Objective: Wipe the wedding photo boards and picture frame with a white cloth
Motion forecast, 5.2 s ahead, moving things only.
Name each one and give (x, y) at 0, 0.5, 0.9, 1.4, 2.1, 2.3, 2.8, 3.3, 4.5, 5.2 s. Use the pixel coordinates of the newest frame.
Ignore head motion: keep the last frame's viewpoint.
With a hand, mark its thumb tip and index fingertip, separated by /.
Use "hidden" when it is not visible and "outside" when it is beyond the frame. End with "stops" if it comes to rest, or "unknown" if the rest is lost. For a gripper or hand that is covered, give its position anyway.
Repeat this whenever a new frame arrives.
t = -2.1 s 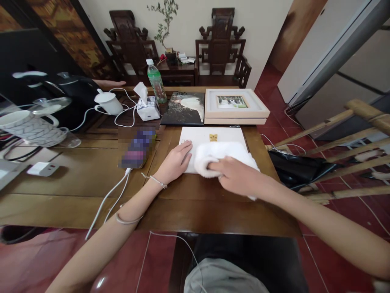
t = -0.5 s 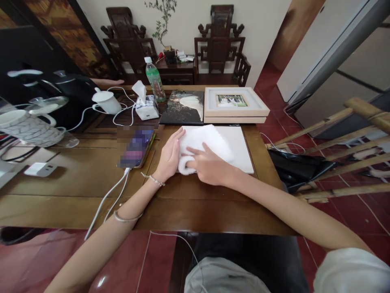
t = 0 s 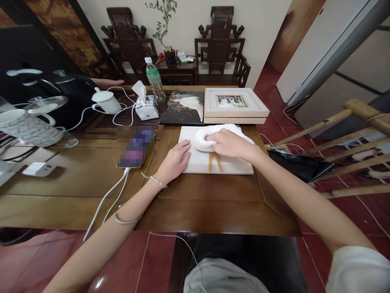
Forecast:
white cloth: (221, 137) (195, 128) (235, 129) (251, 169) (242, 134) (245, 153) (246, 151) (221, 141) (206, 171) (198, 130)
left hand: (191, 152)/(194, 145) (191, 154)/(194, 145) (191, 154)/(195, 146) (191, 153)/(195, 146) (191, 154)/(195, 146) (191, 154)/(194, 146) (191, 154)/(194, 146) (191, 154)/(196, 145) (180, 142)/(192, 138) (191, 153)/(193, 146)
right hand: (218, 149)/(213, 154) (190, 124)/(186, 127) (235, 126)/(230, 126) (264, 182)/(249, 188) (244, 136)/(240, 137) (254, 162)/(247, 166) (249, 150)/(241, 151) (219, 158)/(203, 157) (204, 195)/(194, 199) (192, 133)/(189, 137)

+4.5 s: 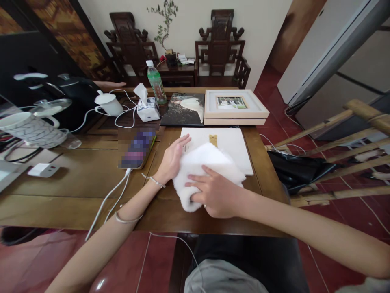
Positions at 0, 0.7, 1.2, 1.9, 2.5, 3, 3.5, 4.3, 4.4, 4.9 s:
white cloth: (206, 173) (198, 131) (246, 155) (253, 168) (233, 166) (278, 175) (269, 177) (278, 140) (280, 135) (283, 129)
white wedding photo board: (216, 146) (216, 146) (216, 146) (215, 151) (211, 165) (251, 134) (219, 170) (180, 147) (180, 147) (183, 144)
left hand: (180, 144)/(192, 139) (191, 154)/(194, 148) (191, 155)/(194, 147) (186, 147)/(182, 140) (164, 140)/(175, 133) (187, 173)/(179, 156) (194, 188)/(199, 177) (166, 170)/(166, 156) (166, 169)/(166, 156) (167, 164)/(168, 156)
right hand: (204, 196)/(194, 200) (193, 134)/(189, 138) (244, 176)/(230, 173) (254, 192)/(235, 189) (237, 194)/(240, 205) (260, 150)/(262, 143) (264, 144)/(249, 147) (293, 111)/(293, 123) (292, 108)/(295, 120) (277, 125)/(307, 125)

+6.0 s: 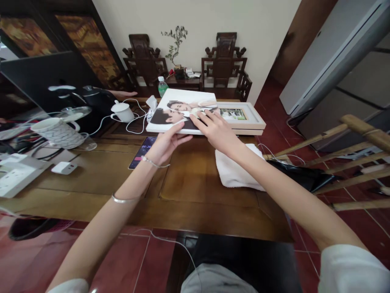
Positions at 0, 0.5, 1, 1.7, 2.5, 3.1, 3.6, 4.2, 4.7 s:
white cloth: (239, 168) (239, 168) (239, 168) (239, 168) (239, 168) (239, 168) (239, 168) (240, 161) (272, 156)
white wedding photo board: (184, 111) (186, 105) (187, 103) (181, 100) (180, 119) (186, 118) (188, 119) stops
dark wedding photo board: (188, 122) (187, 127) (189, 124) (170, 142) (183, 184) (185, 184) (184, 183) (184, 177) (196, 188)
left hand: (183, 125)/(185, 118) (185, 130)/(182, 128) (181, 120)/(183, 119) (154, 159)/(155, 154) (165, 217)/(160, 218) (165, 215)/(163, 206) (166, 216)/(163, 205) (173, 208)/(164, 201) (168, 206)/(165, 191)
right hand: (204, 126)/(190, 116) (212, 117)/(195, 108) (215, 116)/(196, 106) (207, 113)/(191, 101) (196, 126)/(185, 120) (195, 131)/(190, 123) (196, 136)/(192, 126) (231, 181)/(224, 161) (281, 174)/(280, 159)

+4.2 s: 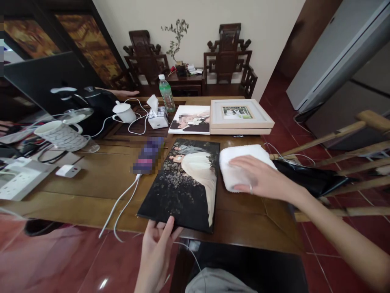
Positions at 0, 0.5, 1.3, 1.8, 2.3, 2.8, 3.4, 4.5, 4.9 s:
white cloth: (245, 166) (282, 162) (240, 171) (234, 168) (225, 168) (194, 145) (190, 150) (184, 142) (185, 148)
dark wedding photo board: (186, 181) (200, 196) (209, 167) (224, 166) stops
left hand: (174, 215)/(165, 207) (168, 213)/(166, 196) (191, 166)/(187, 156) (215, 170)/(208, 167) (209, 159)/(203, 158) (180, 162)/(188, 159) (185, 164)/(190, 160) (177, 154)/(189, 141) (186, 161)/(194, 162)
right hand: (235, 186)/(228, 165) (291, 180)/(290, 166) (221, 175)/(218, 170) (214, 170)/(210, 169) (212, 171)/(212, 168) (246, 158)/(246, 153) (248, 157)/(245, 153) (240, 161)/(235, 149) unknown

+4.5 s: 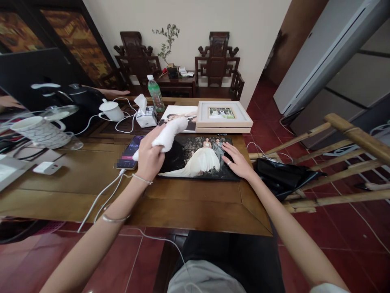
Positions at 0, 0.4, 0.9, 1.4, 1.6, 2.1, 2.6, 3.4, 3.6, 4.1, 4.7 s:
white cloth: (166, 136) (169, 143) (169, 156) (174, 141) (171, 151) (174, 142) (174, 154) (175, 147) (172, 170) (180, 147) (183, 173)
left hand: (161, 149)/(173, 137) (171, 157)/(179, 158) (175, 168)/(177, 173) (173, 153)/(182, 155) (171, 165)/(180, 168) (169, 155)/(178, 159) (170, 171)/(180, 176) (175, 161)/(184, 165) (170, 191)/(182, 196) (181, 160)/(191, 163) (183, 193)/(196, 197)

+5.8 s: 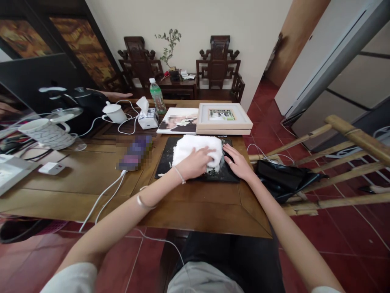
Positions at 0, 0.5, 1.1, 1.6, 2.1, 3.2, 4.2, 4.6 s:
white cloth: (198, 152) (197, 169) (207, 155) (194, 165) (227, 141) (175, 160) (167, 176) (173, 138)
left hand: (201, 163)/(211, 166) (203, 187)/(212, 188) (209, 169)/(219, 172) (202, 178)/(207, 181) (230, 140)/(231, 144) (170, 177)/(181, 182) (160, 198)/(169, 207) (173, 148)/(179, 151)
right hand: (224, 156)/(220, 147) (224, 157)/(219, 147) (233, 148)/(229, 141) (224, 157)/(219, 150) stops

